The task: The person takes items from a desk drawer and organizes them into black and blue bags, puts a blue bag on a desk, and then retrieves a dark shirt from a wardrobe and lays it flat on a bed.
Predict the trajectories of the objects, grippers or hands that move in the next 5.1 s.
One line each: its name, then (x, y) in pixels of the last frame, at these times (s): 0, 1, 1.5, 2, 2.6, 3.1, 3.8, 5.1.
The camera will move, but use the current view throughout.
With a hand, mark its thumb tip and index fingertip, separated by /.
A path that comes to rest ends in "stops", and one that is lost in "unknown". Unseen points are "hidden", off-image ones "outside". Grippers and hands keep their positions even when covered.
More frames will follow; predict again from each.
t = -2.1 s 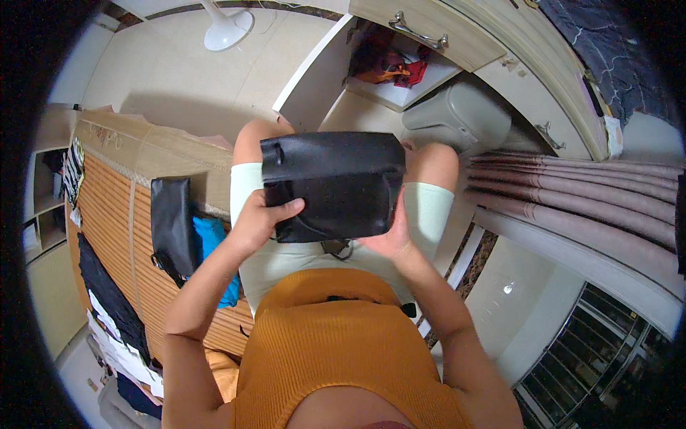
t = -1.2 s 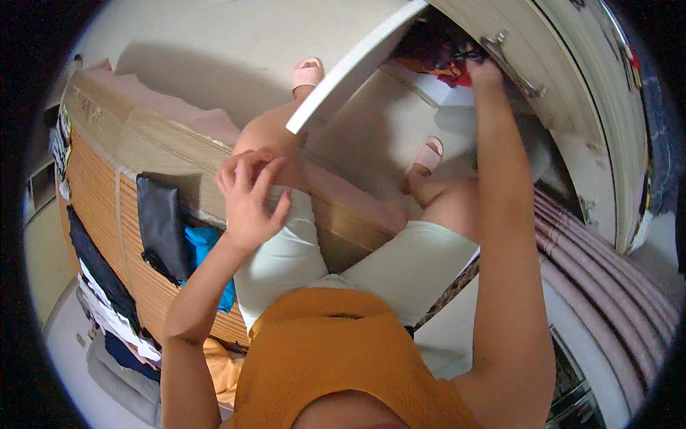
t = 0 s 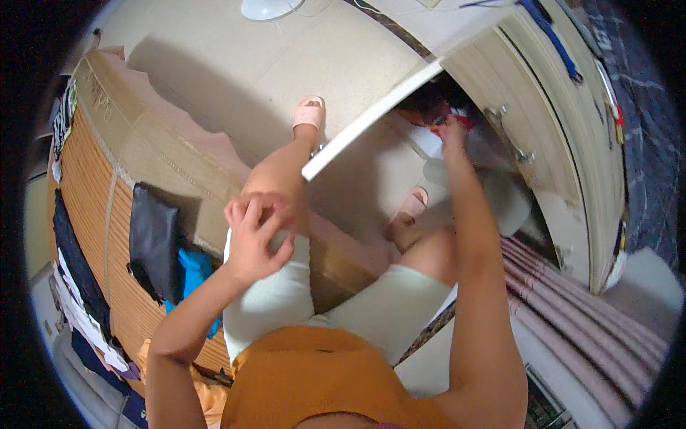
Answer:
small black leather handbag: (437, 105) (451, 117) (345, 313) (303, 396) (298, 352) (266, 384) (273, 374) (280, 359)
left hand: (284, 239)/(287, 214) (290, 235)/(288, 208) (299, 318)/(303, 308) (286, 375)/(272, 369) (276, 322)/(267, 315) (245, 349)/(250, 340) (233, 344)/(253, 344) (228, 350)/(249, 351)
right hand: (448, 114)/(442, 117) (453, 148)/(458, 144) (405, 330)/(394, 330) (308, 398)/(321, 356) (304, 320)/(302, 291) (306, 376)/(281, 382) (323, 383)/(316, 380) (307, 363)/(313, 352)

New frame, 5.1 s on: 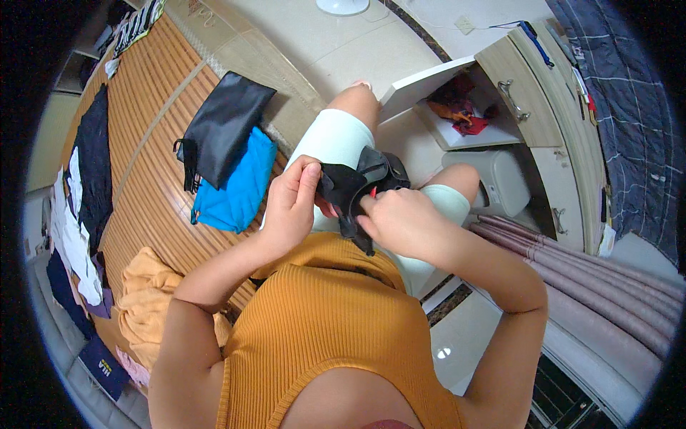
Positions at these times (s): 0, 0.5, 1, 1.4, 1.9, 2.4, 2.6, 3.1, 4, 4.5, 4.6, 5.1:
small black leather handbag: (356, 191) (339, 187) (307, 190) (310, 180) (457, 129) (463, 95) stops
black clutch with tassel: (226, 128) (226, 128) (226, 128) (226, 128) (226, 128) (226, 128) (226, 128) (226, 125) (243, 128) (269, 157) (270, 157) (269, 169)
red envelope: (373, 192) (445, 195) (313, 141) (380, 152) (484, 216) (480, 183) (389, 137) (169, 195) (180, 196) stops
left hand: (314, 163)/(326, 179) (293, 157)/(306, 169) (276, 162)/(275, 163) (283, 168)/(268, 162) (438, 116)/(428, 105) (474, 143)/(463, 148) (401, 148)/(397, 141) (181, 194)/(168, 186) (233, 158)/(235, 173) (247, 134)/(248, 136) (231, 125)/(234, 123) (197, 142)/(203, 160)
right hand: (365, 225)/(372, 217) (486, 214)/(490, 204) (339, 159)/(339, 152) (396, 181)/(398, 172) (473, 237)/(474, 232) (476, 207)/(476, 202) (402, 174)/(404, 164) (261, 122)/(283, 107) (250, 187)/(241, 142) (302, 175)/(298, 162) (312, 174)/(307, 161) (361, 193)/(353, 171)

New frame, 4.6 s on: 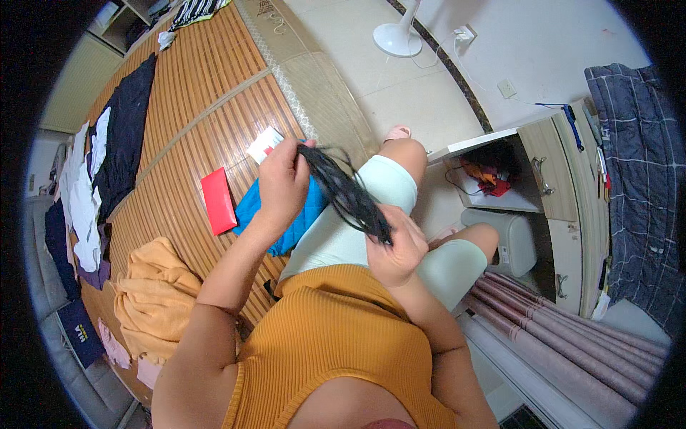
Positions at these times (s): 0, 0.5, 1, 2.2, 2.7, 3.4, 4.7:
black clutch with tassel: (348, 198) (352, 212) (388, 227) (394, 218) (399, 222) (455, 269) (452, 258)
small white and red box: hidden hidden hidden (294, 140) (236, 171) stops
left hand: (303, 150)/(306, 149) (256, 153)/(259, 173) (368, 249)/(385, 235) (287, 134)/(282, 130) (326, 190)/(336, 169) (427, 268)/(446, 254) (460, 190)/(447, 185)
right hand: (377, 221)/(379, 209) (414, 246)/(415, 227) (413, 261)/(411, 255) (421, 258)/(425, 228) (440, 256)/(439, 235) (459, 264)/(469, 250) (460, 268)/(449, 245)

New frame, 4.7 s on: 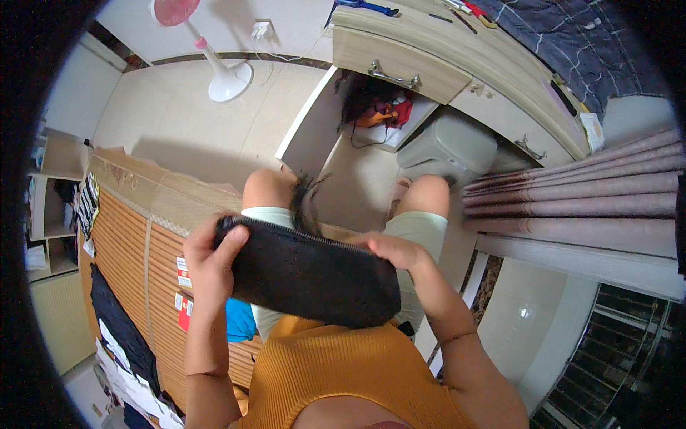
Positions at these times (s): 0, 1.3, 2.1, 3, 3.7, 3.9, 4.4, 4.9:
blue zippered pouch: (240, 320) (240, 320) (217, 298) (212, 338) (220, 324) (209, 323) (210, 323) (206, 328)
red envelope: (185, 315) (185, 315) (185, 315) (199, 324) (232, 309) (233, 320) (223, 313) (214, 330)
cabinet door with metal handle: (311, 127) (336, 118) (361, 128) (378, 118) stops
left hand: (243, 227)/(243, 227) (274, 206)/(254, 188) (216, 299)/(207, 300) (206, 316)/(196, 332) (247, 321)/(235, 310) (237, 314)/(227, 305) (238, 314)/(232, 310) (201, 273)/(183, 269)
right hand: (359, 255)/(339, 239) (315, 166)/(311, 160) (350, 167)/(342, 154) (257, 300)/(256, 301) (262, 295)/(257, 294) (255, 301)/(251, 301) (258, 304)/(256, 303) (253, 306)/(245, 308)

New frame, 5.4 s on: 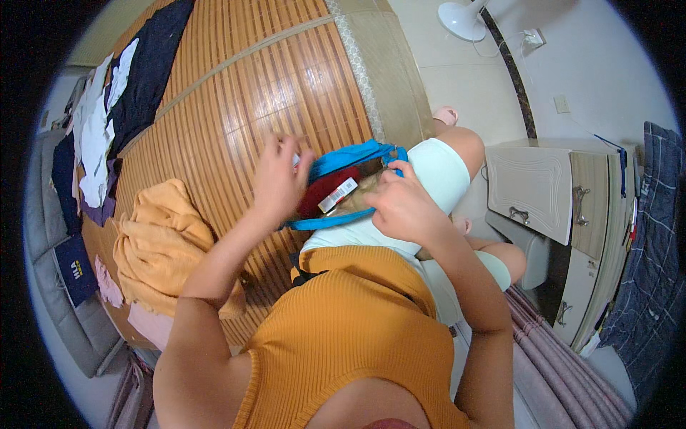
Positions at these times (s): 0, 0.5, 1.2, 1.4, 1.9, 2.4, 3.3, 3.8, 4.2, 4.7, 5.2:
blue zippered pouch: (341, 188) (332, 189) (352, 174) (350, 164) (389, 202) (441, 264) (453, 269) (454, 278) (455, 287) (445, 268) (515, 276)
small white and red box: (295, 161) (293, 168) (364, 180) hidden hidden hidden hidden hidden hidden hidden hidden
left hand: (316, 160)/(298, 136) (297, 175)/(285, 160) (344, 189)/(355, 168) (365, 179)/(382, 152) (308, 173)/(312, 166) (430, 218)/(432, 217) (451, 317)/(468, 310) (449, 335)/(456, 327) (436, 219)/(447, 214) (440, 214)/(451, 212) (432, 163)/(441, 145)
right hand: (381, 212)/(375, 208) (379, 208)/(370, 205) (375, 211)/(371, 213) (373, 210)/(372, 213) (422, 277)/(426, 274) (421, 298)/(425, 275) (465, 324)/(474, 306) (461, 350)/(490, 319) (473, 350)/(489, 329) (437, 299)/(472, 276) (512, 308)/(520, 303)

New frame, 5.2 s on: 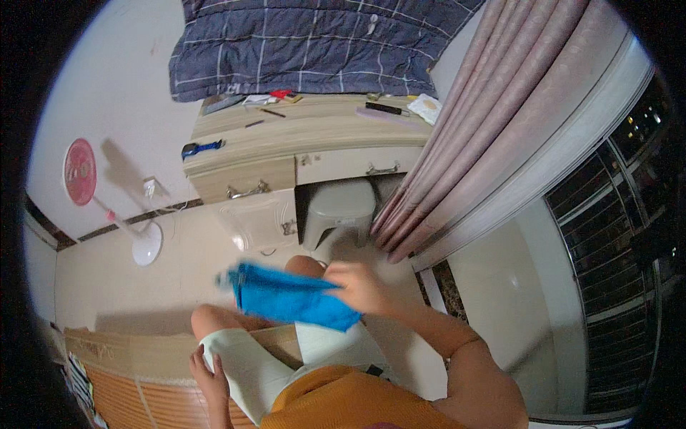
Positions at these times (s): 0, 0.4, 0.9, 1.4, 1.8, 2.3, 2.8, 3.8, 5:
blue zippered pouch: (292, 297) (409, 84) (459, 76) (455, 105) (444, 100) stops
dark makeup pencil: (273, 113) (273, 113) (273, 113) (273, 113) (273, 113) (266, 110) (234, 260) (238, 361) (253, 373)
left hand: (213, 358)/(201, 348) (233, 344)/(212, 323) (228, 341)/(201, 326) (231, 340)/(205, 322) (231, 341)/(210, 321) (239, 335)/(217, 314) (229, 267)/(228, 234) (219, 355)/(221, 343) unknown
right hand: (328, 295)/(325, 284) (431, 87)/(435, 86) (478, 76)/(476, 74) (468, 100)/(468, 101) (456, 80)/(460, 77) (269, 115)/(268, 111) (258, 273)/(245, 265) (258, 363)/(246, 356) (265, 371)/(246, 364)

